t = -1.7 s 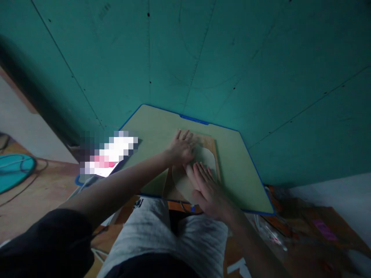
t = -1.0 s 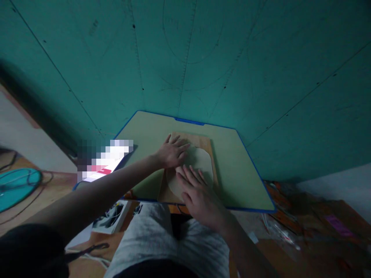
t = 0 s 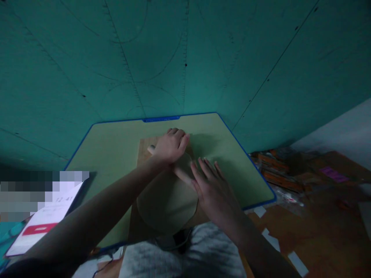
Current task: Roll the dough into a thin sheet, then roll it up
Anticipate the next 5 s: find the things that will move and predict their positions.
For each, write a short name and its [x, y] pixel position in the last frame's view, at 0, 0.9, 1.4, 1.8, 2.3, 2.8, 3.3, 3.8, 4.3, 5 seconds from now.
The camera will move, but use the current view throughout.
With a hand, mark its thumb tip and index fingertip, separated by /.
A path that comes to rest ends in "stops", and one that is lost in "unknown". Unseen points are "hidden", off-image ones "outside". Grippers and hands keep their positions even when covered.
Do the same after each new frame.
pale dough sheet: [168, 197] [168, 195] [168, 194] [169, 193] [169, 194] [168, 192] [168, 193] [168, 192] [168, 193] [169, 189]
wooden rolling pin: [179, 171] [179, 160] [174, 163] [177, 156] [177, 156] [176, 157] [178, 152] [184, 148] [182, 147] [180, 149]
left hand: [188, 134]/[186, 140] [183, 134]/[181, 135] [166, 147]/[166, 144] [170, 136]/[168, 138] [171, 140]/[170, 136] [168, 141]/[168, 140] [174, 136]/[174, 132] [175, 128]/[174, 129] [177, 131]/[175, 131] [171, 137]/[171, 138]
right hand: [193, 180]/[189, 164] [189, 162]/[193, 149] [186, 162]/[192, 149] [193, 148]/[197, 141] [191, 149]/[197, 141] [191, 158]/[189, 151] [194, 149]/[196, 147] [203, 138]/[205, 139] [193, 146]/[196, 144] [191, 151]/[195, 147]

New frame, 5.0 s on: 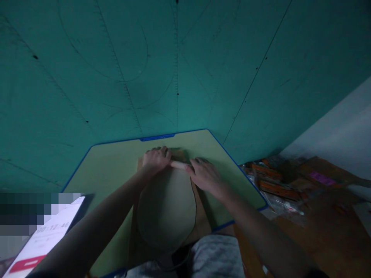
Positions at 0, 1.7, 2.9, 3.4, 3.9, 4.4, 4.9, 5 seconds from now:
wooden rolling pin: [176, 164] [182, 155] [178, 161] [175, 168] [173, 174] [170, 180] [168, 186] [167, 189]
left hand: [167, 154]/[167, 155] [173, 135]/[172, 139] [170, 152]/[171, 148] [166, 169]/[168, 157] [161, 186]/[163, 169] [153, 162]/[156, 159] [146, 175]/[153, 169] [144, 180]/[152, 172]
right hand: [186, 166]/[190, 162] [192, 146]/[193, 145] [189, 158]/[192, 161] [187, 177]/[188, 162] [188, 195]/[186, 175] [191, 197]/[185, 181] [185, 174]/[186, 169] [184, 179]/[185, 174]

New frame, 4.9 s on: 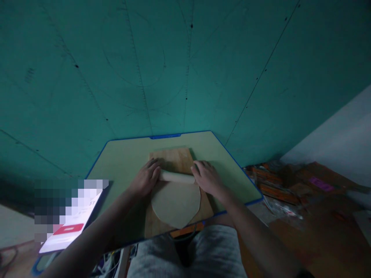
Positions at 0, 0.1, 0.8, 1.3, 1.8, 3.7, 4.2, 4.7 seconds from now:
pale dough sheet: [176, 199] [175, 200] [171, 207] [172, 212] [168, 222] [147, 164] [150, 166] [146, 169]
wooden rolling pin: [176, 178] [175, 180] [170, 200] [172, 212] [168, 222] [146, 164] [148, 165] [145, 168]
left hand: [159, 167]/[163, 163] [157, 171]/[162, 165] [146, 196]/[147, 193] [139, 209]/[146, 199] [132, 228]/[136, 219] [143, 146]/[147, 149] [145, 147]/[143, 151] [141, 147]/[141, 151]
right hand: [192, 168]/[192, 165] [191, 172]/[191, 168] [190, 222]/[186, 197] [212, 217]/[206, 216] [211, 229]/[208, 218] unknown

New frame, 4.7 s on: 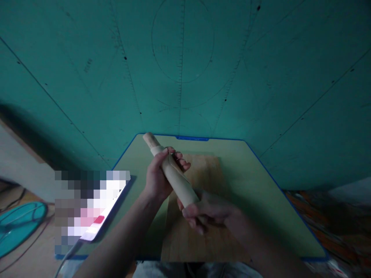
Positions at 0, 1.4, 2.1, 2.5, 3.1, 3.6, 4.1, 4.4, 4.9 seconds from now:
pale dough sheet: [174, 177] [177, 178] [177, 172] [187, 172] [190, 178] [191, 182] [194, 184] stops
wooden rolling pin: [173, 175] [176, 176] [177, 172] [185, 171] [189, 178] [189, 181] stops
left hand: [174, 151]/[171, 154] [180, 154]/[175, 163] [164, 143]/[173, 147] [175, 152]/[173, 158] [167, 160]/[162, 179] [166, 161]/[161, 177] [168, 161]/[164, 178] [169, 161]/[164, 179] [170, 162]/[163, 181]
right hand: [182, 215]/[181, 210] [172, 209]/[174, 196] [176, 203]/[180, 194] [193, 187]/[195, 174] [191, 187]/[187, 175] [194, 182]/[187, 174] [196, 182]/[190, 177] [197, 179]/[190, 179] [192, 182]/[186, 179]

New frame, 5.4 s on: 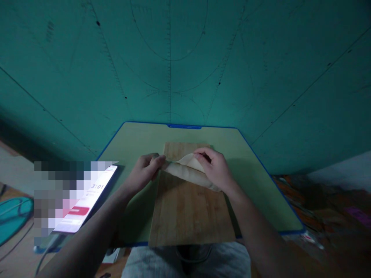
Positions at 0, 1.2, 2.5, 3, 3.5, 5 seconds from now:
pale dough sheet: [191, 171] [192, 170] [195, 141] [216, 124] [236, 136] [197, 182]
wooden rolling pin: [187, 174] [187, 184] [162, 176] [148, 178] [136, 180] [143, 185]
left hand: [165, 156]/[158, 171] [153, 180]/[160, 175] [139, 186]/[137, 184] unknown
right hand: [195, 155]/[190, 157] [195, 159]/[202, 165] [209, 102]/[216, 116] [227, 67]/[228, 84] [229, 78]/[226, 88] [197, 156]/[192, 149]

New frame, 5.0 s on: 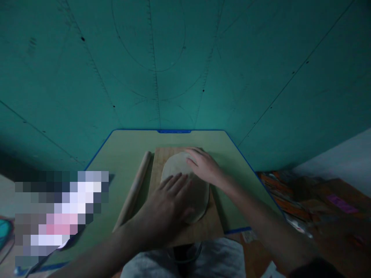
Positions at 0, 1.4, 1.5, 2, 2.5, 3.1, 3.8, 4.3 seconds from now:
pale dough sheet: [187, 184] [186, 180] [184, 172] [179, 179] [180, 194] [180, 195] [180, 181] [179, 181]
left hand: [190, 208]/[192, 183] [178, 171]/[172, 176] [172, 174]/[165, 184] [150, 158]/[143, 168] [163, 172]/[161, 172] [159, 173]/[156, 176] [160, 159]/[157, 161] [153, 163]/[152, 164]
right hand: [186, 159]/[181, 152] [191, 139]/[191, 141] [198, 131]/[198, 133] [229, 135]/[230, 138] [208, 166]/[206, 163] [199, 166]/[199, 170] [202, 159]/[202, 161] [200, 161]/[204, 166]

